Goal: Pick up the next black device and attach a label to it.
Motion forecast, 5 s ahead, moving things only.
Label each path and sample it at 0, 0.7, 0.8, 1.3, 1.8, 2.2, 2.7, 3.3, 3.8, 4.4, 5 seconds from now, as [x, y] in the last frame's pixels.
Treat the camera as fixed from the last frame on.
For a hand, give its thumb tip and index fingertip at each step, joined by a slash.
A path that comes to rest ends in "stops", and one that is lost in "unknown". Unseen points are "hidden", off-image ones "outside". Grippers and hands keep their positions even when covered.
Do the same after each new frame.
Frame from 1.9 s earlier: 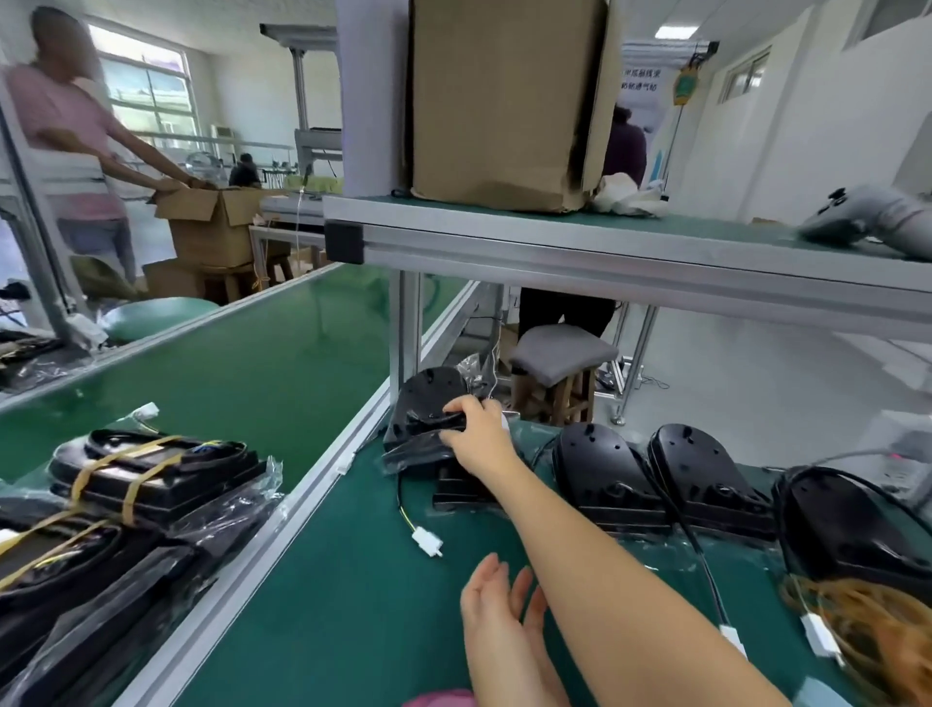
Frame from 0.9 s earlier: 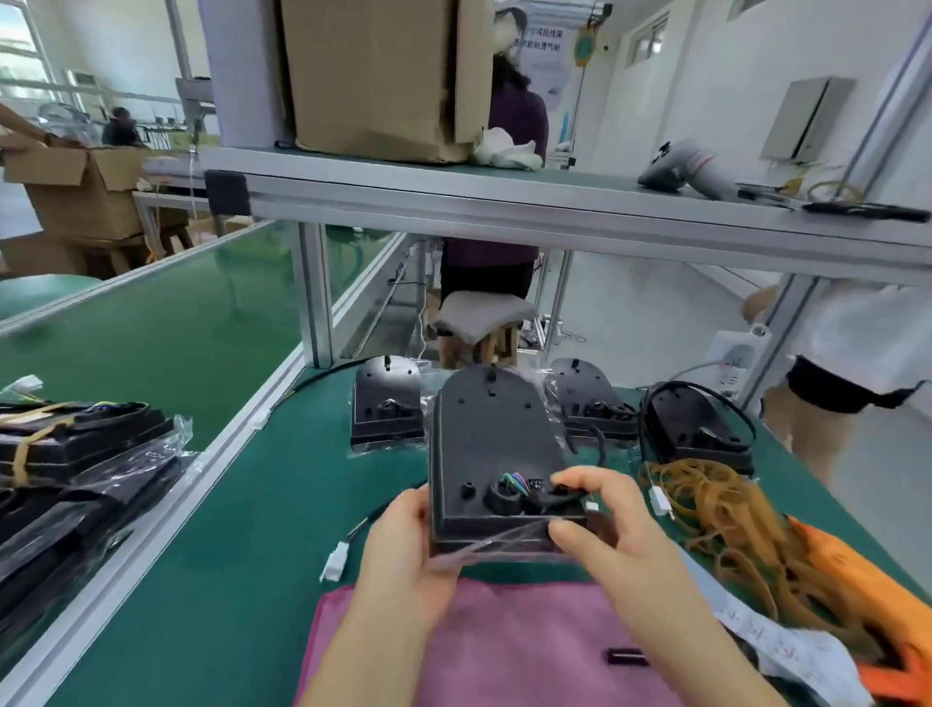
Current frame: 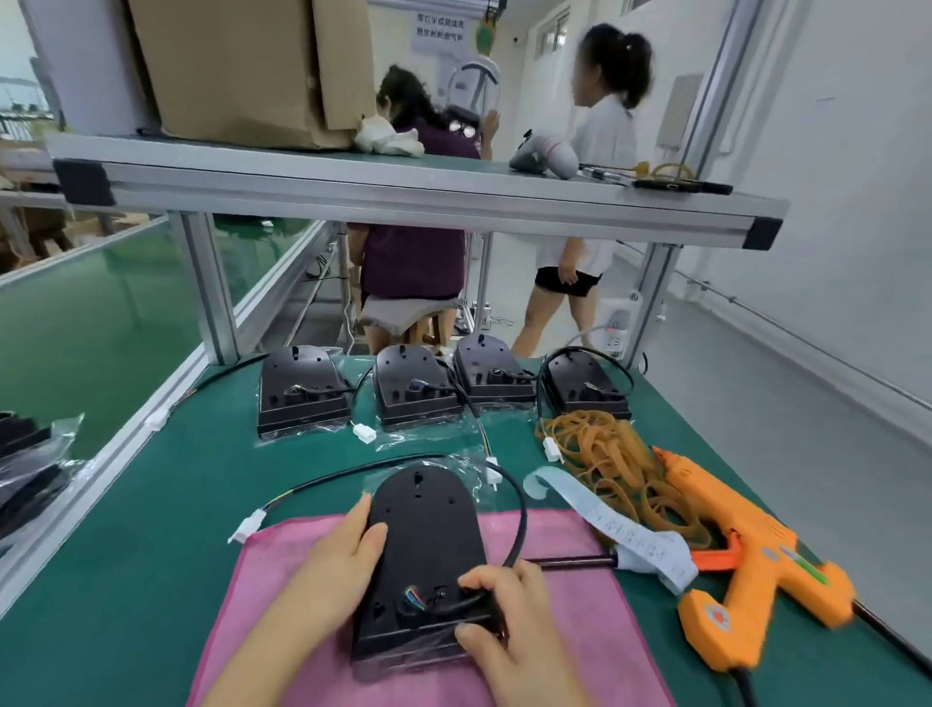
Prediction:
strip of labels: [619, 528] [595, 524] [596, 522] [619, 516] [641, 536] [644, 552] [628, 528] [627, 544] stops
small white label: hidden hidden hidden hidden hidden hidden [582, 479] [483, 482] [444, 525] [429, 521] [431, 527]
left hand: [381, 521]/[372, 486] [387, 507]/[377, 479] [402, 498]/[395, 470] [543, 509]/[555, 511] [607, 492]/[605, 495] [618, 508]/[611, 521] [566, 472]/[561, 486] [473, 481]/[465, 500] [442, 514]/[435, 522] [418, 508]/[409, 527] [420, 507]/[410, 527]
right hand: [454, 633]/[442, 579] [609, 516]/[636, 491] [604, 534]/[632, 507] [601, 501]/[607, 512] [617, 502]/[608, 508] [617, 502]/[611, 517] [640, 513]/[635, 499] [481, 488]/[481, 510] [451, 522]/[454, 532] [431, 514]/[439, 529] [438, 515]/[448, 529]

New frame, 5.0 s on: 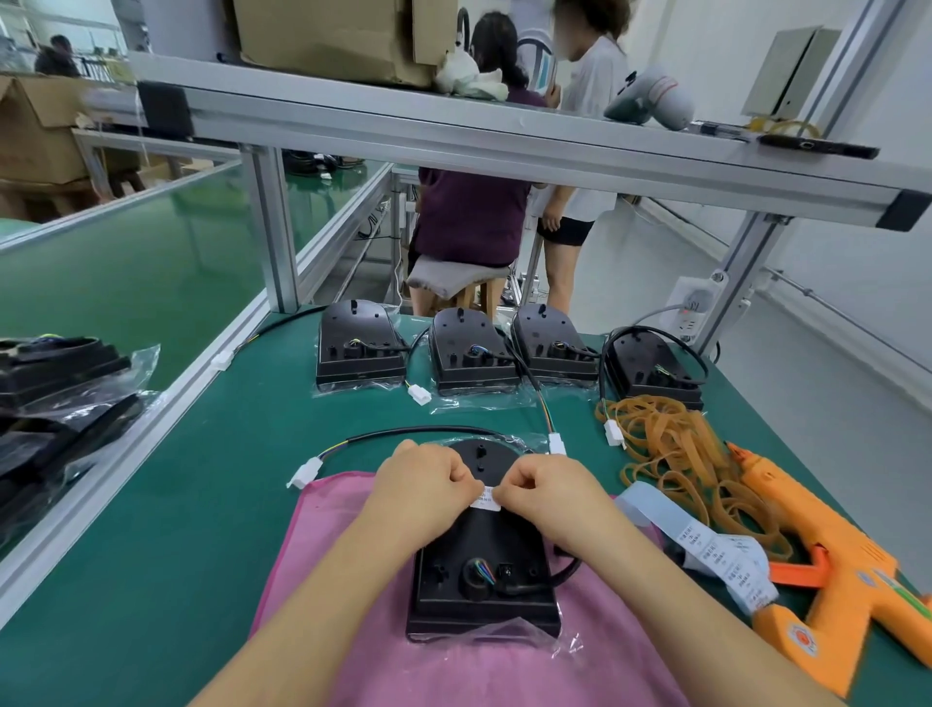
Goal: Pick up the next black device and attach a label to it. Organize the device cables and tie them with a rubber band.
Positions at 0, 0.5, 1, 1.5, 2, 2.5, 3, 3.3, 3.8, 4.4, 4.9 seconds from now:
black device with cable: [482, 539] [482, 539] [482, 539] [486, 541] [487, 542] [493, 522] [498, 493] [510, 496] [520, 497] [523, 510] [524, 505]
small white label: [486, 499] [487, 500] [488, 499] [485, 500] [484, 498] [495, 479] [494, 451] [505, 455] [519, 458] [524, 471] [524, 461]
left hand: [477, 476]/[465, 495] [472, 471]/[466, 482] [495, 481]/[461, 464] [470, 507]/[430, 549] [480, 533]/[463, 531] [477, 507]/[449, 494] [468, 482]/[445, 459] [475, 487]/[454, 464] [493, 501]/[464, 461] [490, 387]/[472, 385] [498, 415]/[477, 439]
right hand: [495, 487]/[504, 503] [496, 485]/[500, 494] [510, 492]/[517, 482] [545, 547]/[587, 591] [532, 524]/[522, 514] [538, 518]/[527, 497] [536, 478]/[532, 462] [535, 474]/[533, 459] [543, 470]/[511, 468] [543, 484]/[512, 487] [541, 471]/[515, 473]

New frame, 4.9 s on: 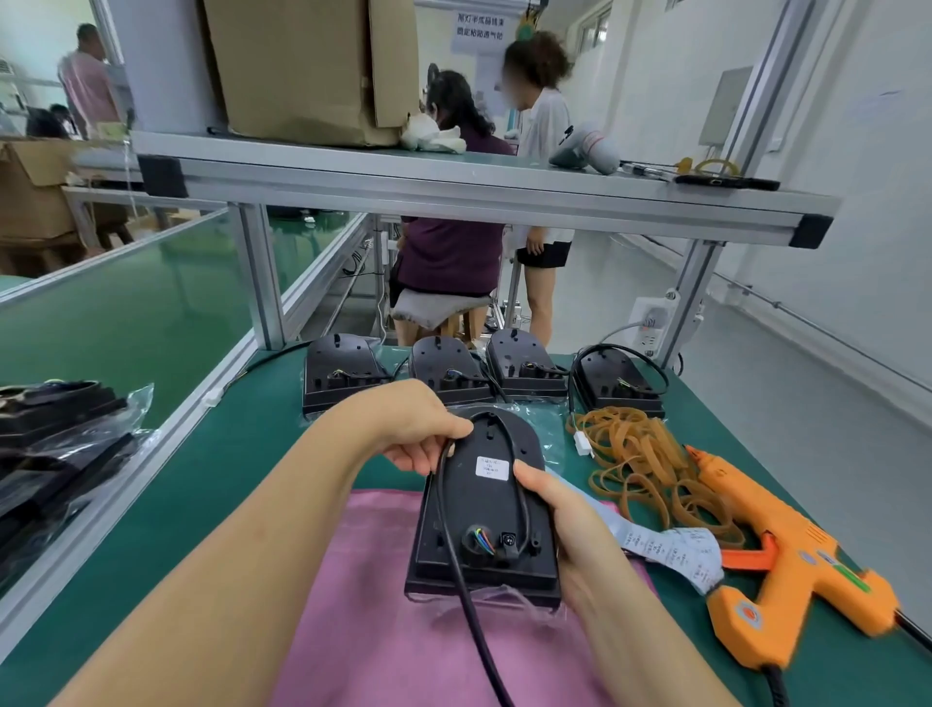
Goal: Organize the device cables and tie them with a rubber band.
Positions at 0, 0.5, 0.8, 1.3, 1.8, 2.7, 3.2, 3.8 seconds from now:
black device with cable: [486, 501] [491, 493] [484, 492] [467, 471] [453, 459] [482, 499] [472, 525] [451, 491]
small white label: [492, 468] [500, 458] [488, 458] [474, 441] [449, 427] [485, 468] [480, 491] hidden
left hand: [467, 428]/[447, 449] [474, 462]/[431, 438] [460, 480]/[479, 494] [449, 460]/[470, 476] [426, 451]/[445, 460] [457, 498]/[467, 491] [453, 512]/[462, 512] [586, 444]/[602, 454]
right hand: [505, 474]/[484, 479] [512, 464]/[484, 473] [509, 454]/[490, 475] [486, 578]/[438, 577] [546, 507]/[524, 513] [520, 478]/[530, 426] [500, 504]/[475, 506] [497, 516]/[482, 516]

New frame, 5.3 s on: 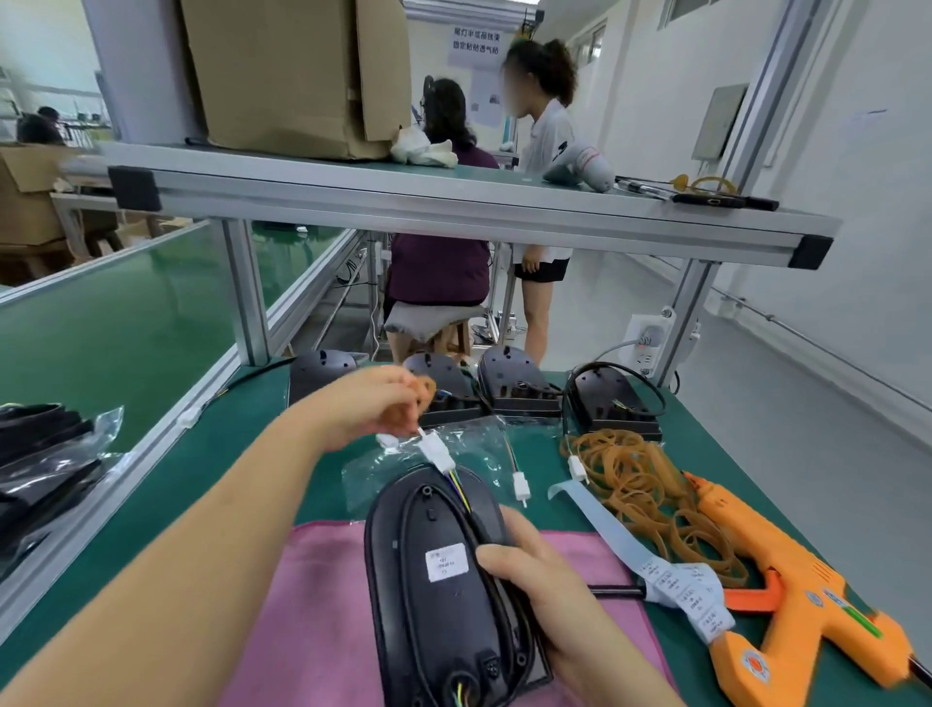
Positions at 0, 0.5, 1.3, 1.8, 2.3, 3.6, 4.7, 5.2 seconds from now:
black device with cable: [450, 590] [431, 592] [452, 627] [451, 617] [459, 608] [480, 593] [466, 573] [446, 555]
small white label: [446, 561] [428, 566] [442, 617] [444, 599] [453, 578] hidden [460, 532] [432, 507]
tan rubber band: [427, 388] [438, 422] [463, 499] [442, 498] [455, 518] [510, 540] [475, 540] [456, 513]
right hand: [468, 571]/[450, 521] [452, 575]/[438, 497] [471, 613]/[445, 603] [470, 601]/[452, 593] [481, 587]/[467, 582] [483, 543]/[504, 511] [509, 519]/[531, 552] [502, 491]/[503, 472]

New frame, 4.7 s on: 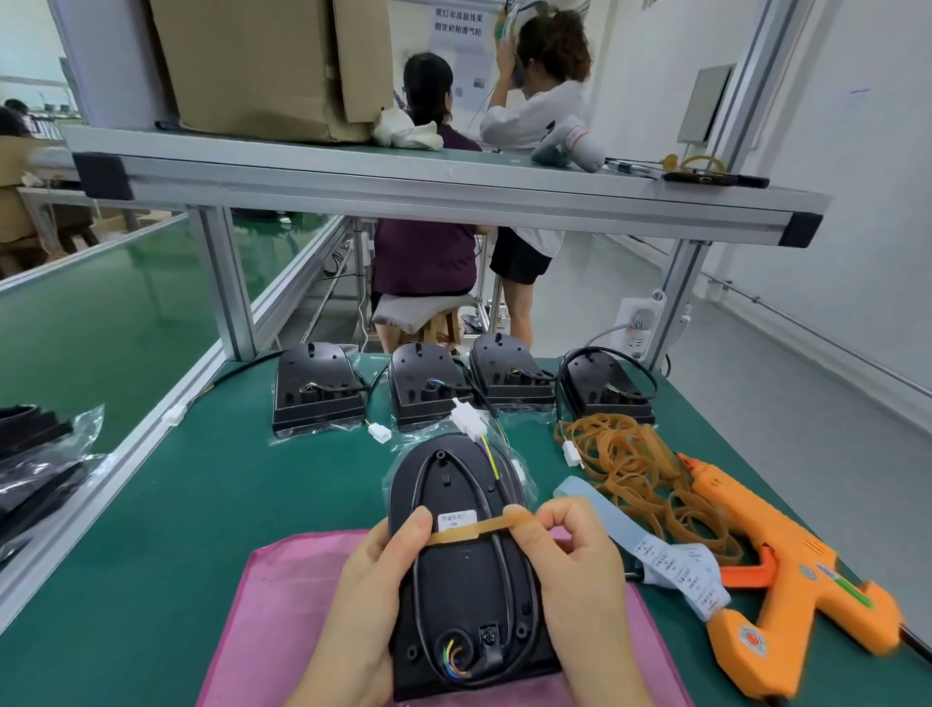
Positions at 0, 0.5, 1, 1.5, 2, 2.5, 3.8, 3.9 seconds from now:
black device with cable: [465, 563] [444, 545] [452, 556] [431, 549] [431, 549] [423, 533] [444, 528] [443, 526]
small white label: [457, 522] [428, 498] [452, 516] [425, 504] [421, 507] [407, 488] [456, 487] [463, 493]
tan rubber band: [473, 529] [453, 502] [473, 531] [450, 514] [448, 519] [434, 492] [470, 503] [471, 509]
left hand: [436, 521]/[455, 518] [414, 499]/[434, 507] [434, 517]/[442, 509] [409, 502]/[417, 513] [396, 494]/[407, 503] [389, 492]/[412, 506] [442, 470]/[439, 486] [454, 473]/[450, 464]
right hand: [507, 506]/[530, 538] [499, 478]/[499, 460] [516, 448]/[513, 468] [508, 454]/[494, 473] [499, 489]/[506, 504] [483, 506]/[476, 498] [509, 492]/[494, 503] [491, 498]/[466, 496]

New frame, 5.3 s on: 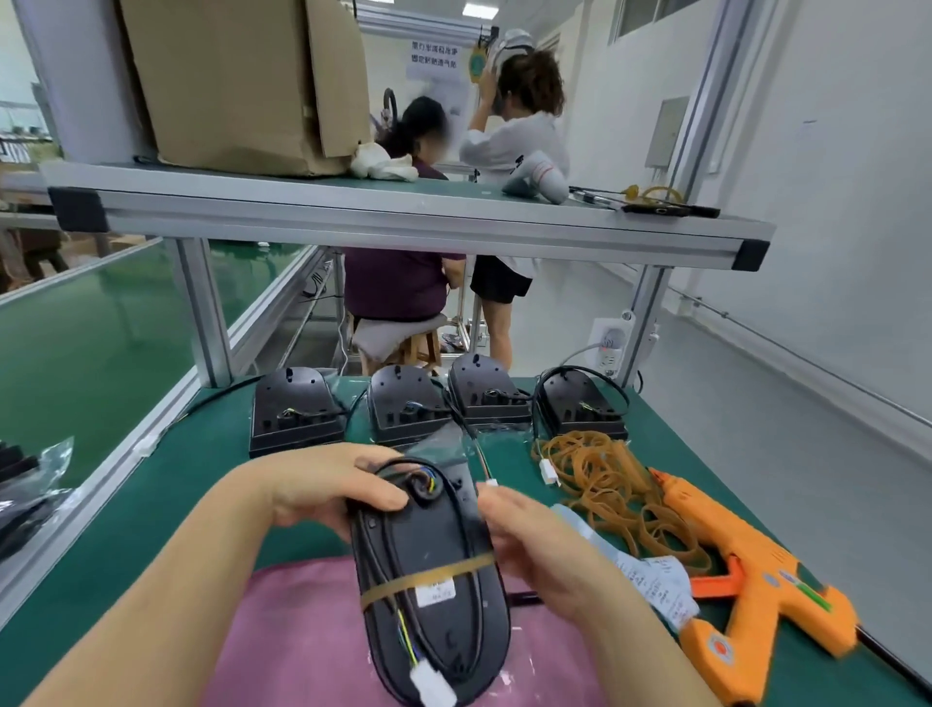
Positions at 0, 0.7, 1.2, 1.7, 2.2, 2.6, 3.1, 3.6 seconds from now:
black device with cable: [430, 576] [444, 568] [453, 563] [412, 578] [430, 583] [463, 573] [447, 576] [458, 568]
small white label: [435, 592] [442, 582] [446, 576] [433, 608] [449, 613] [474, 601] [456, 600] [463, 589]
tan rubber band: [428, 577] [448, 566] [460, 559] [420, 598] [434, 605] [462, 586] [446, 586] [455, 574]
tan rubber band: hidden hidden [568, 391] [510, 424] [446, 462] [458, 454] [436, 455] [448, 470]
left hand: [405, 505]/[427, 486] [611, 511]/[607, 498] [554, 388]/[561, 385] [441, 459]/[455, 465] [436, 442]/[437, 446] [424, 442]/[423, 448] [391, 440]/[382, 444] [395, 457]/[382, 465]

